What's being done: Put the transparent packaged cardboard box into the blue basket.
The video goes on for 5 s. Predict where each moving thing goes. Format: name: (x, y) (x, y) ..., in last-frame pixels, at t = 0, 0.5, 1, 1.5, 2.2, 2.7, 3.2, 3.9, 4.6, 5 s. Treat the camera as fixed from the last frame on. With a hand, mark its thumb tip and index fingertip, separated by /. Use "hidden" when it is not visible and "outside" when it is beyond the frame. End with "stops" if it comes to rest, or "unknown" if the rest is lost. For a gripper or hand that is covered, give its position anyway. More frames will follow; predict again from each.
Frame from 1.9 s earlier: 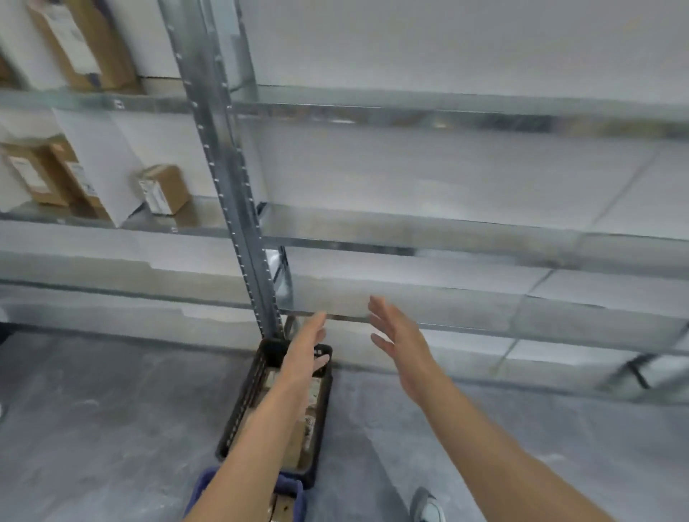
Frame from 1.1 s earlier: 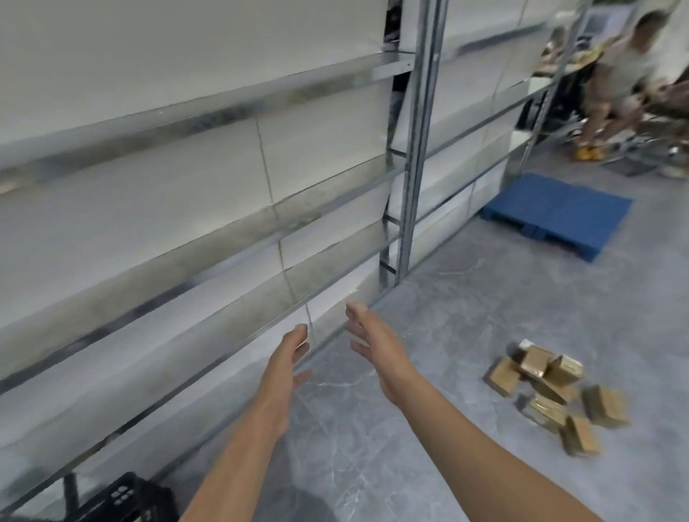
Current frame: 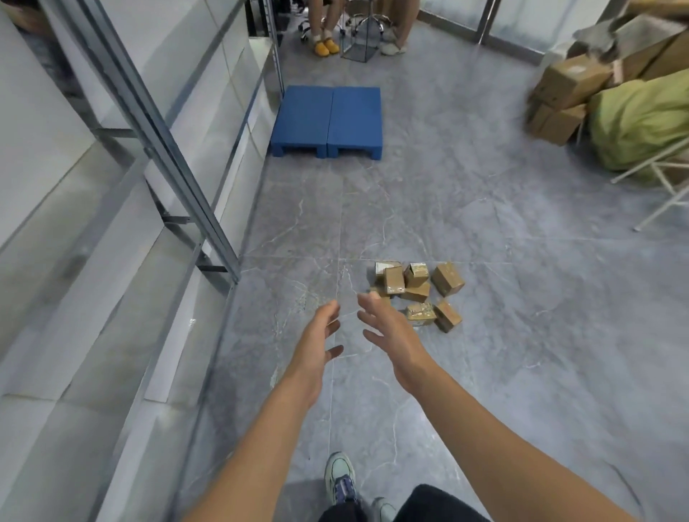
flat brown box with clear tape: (378, 294) (378, 294) (378, 294) (378, 294) (380, 300) (365, 281) (366, 224) (257, 280) outside outside
left hand: (333, 302)/(343, 301) (357, 269)/(363, 272) (390, 241)/(392, 248) (381, 270)/(384, 275) (375, 287)/(378, 294) (356, 269)/(361, 274) (350, 214)/(360, 215) (255, 290)/(247, 267) outside outside
right hand: (368, 293)/(361, 294) (392, 260)/(382, 265) (418, 242)/(412, 253) (399, 282)/(400, 282) (385, 301)/(385, 303) (375, 283)/(368, 279) (380, 221)/(367, 215) (286, 266)/(259, 263) outside outside

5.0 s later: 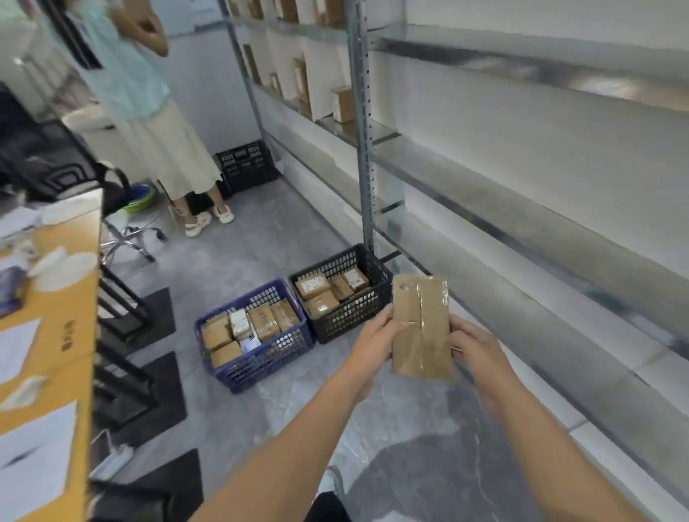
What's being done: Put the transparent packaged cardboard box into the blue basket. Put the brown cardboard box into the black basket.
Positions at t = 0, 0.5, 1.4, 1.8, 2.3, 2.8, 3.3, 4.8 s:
flat brown box with clear tape: (421, 326) (301, 293) (235, 268) (242, 271) (242, 303) (249, 304) (248, 308) (219, 226)
left hand: (408, 328)/(418, 309) (299, 298)/(297, 285) (230, 274)/(236, 277) (236, 277)/(240, 276) (239, 308)/(243, 309) (248, 303)/(250, 311) (250, 312)/(246, 316) (249, 190)/(253, 196)
right hand: (447, 342)/(430, 316) (333, 301)/(318, 287) (251, 272)/(241, 267) (257, 272)/(248, 271) (251, 303)/(245, 303) (260, 308)/(256, 306) (259, 313)/(255, 310) (271, 193)/(276, 189)

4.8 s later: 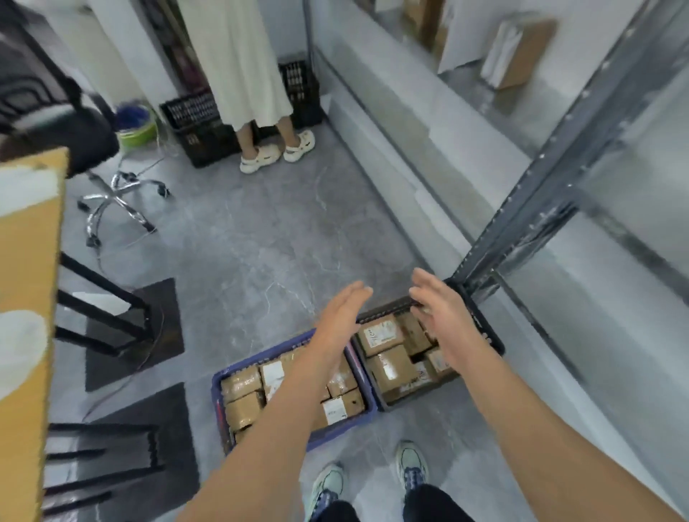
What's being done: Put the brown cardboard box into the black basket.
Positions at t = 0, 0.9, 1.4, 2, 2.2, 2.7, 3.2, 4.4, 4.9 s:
left hand: (368, 285)/(363, 279) outside unknown
right hand: (409, 292)/(413, 270) outside unknown

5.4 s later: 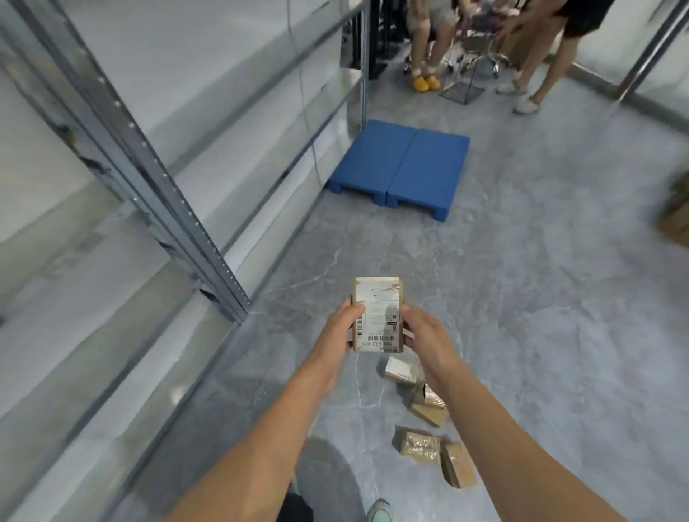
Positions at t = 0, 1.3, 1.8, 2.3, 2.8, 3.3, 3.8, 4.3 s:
small brown box with large white label: (378, 314) outside hidden hidden hidden hidden outside outside
left hand: (361, 307)/(377, 301) outside unknown
right hand: (403, 307)/(385, 306) outside unknown

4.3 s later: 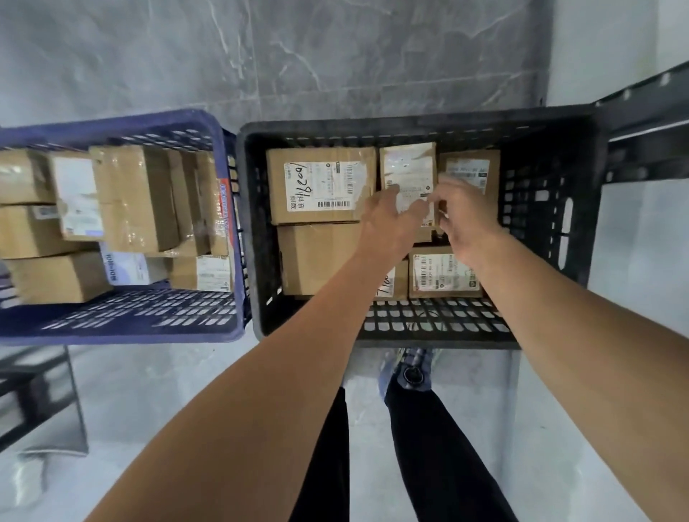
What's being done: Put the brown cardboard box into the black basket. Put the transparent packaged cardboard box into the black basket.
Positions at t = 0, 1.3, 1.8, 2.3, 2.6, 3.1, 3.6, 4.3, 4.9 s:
left hand: (427, 201)/(399, 185) (645, 146)/(532, 86) unknown
right hand: (430, 203)/(416, 193) outside unknown

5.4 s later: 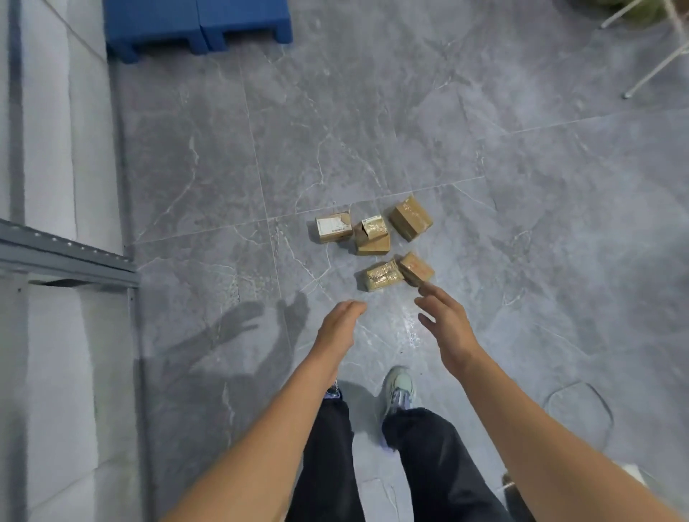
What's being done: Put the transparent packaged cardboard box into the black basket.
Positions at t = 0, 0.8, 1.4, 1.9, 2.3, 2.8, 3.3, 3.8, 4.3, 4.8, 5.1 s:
tape-wrapped box with red-marked label: (382, 276) (384, 277) (372, 276) (324, 234) (188, 327) outside outside outside outside outside outside
left hand: (362, 305)/(366, 305) (377, 275)/(375, 281) (359, 271)/(363, 273) (300, 253)/(304, 245) outside/(104, 454) unknown
right hand: (419, 306)/(418, 287) (400, 276)/(398, 272) (388, 266)/(385, 264) (360, 220)/(348, 205) (245, 350)/(198, 326) unknown

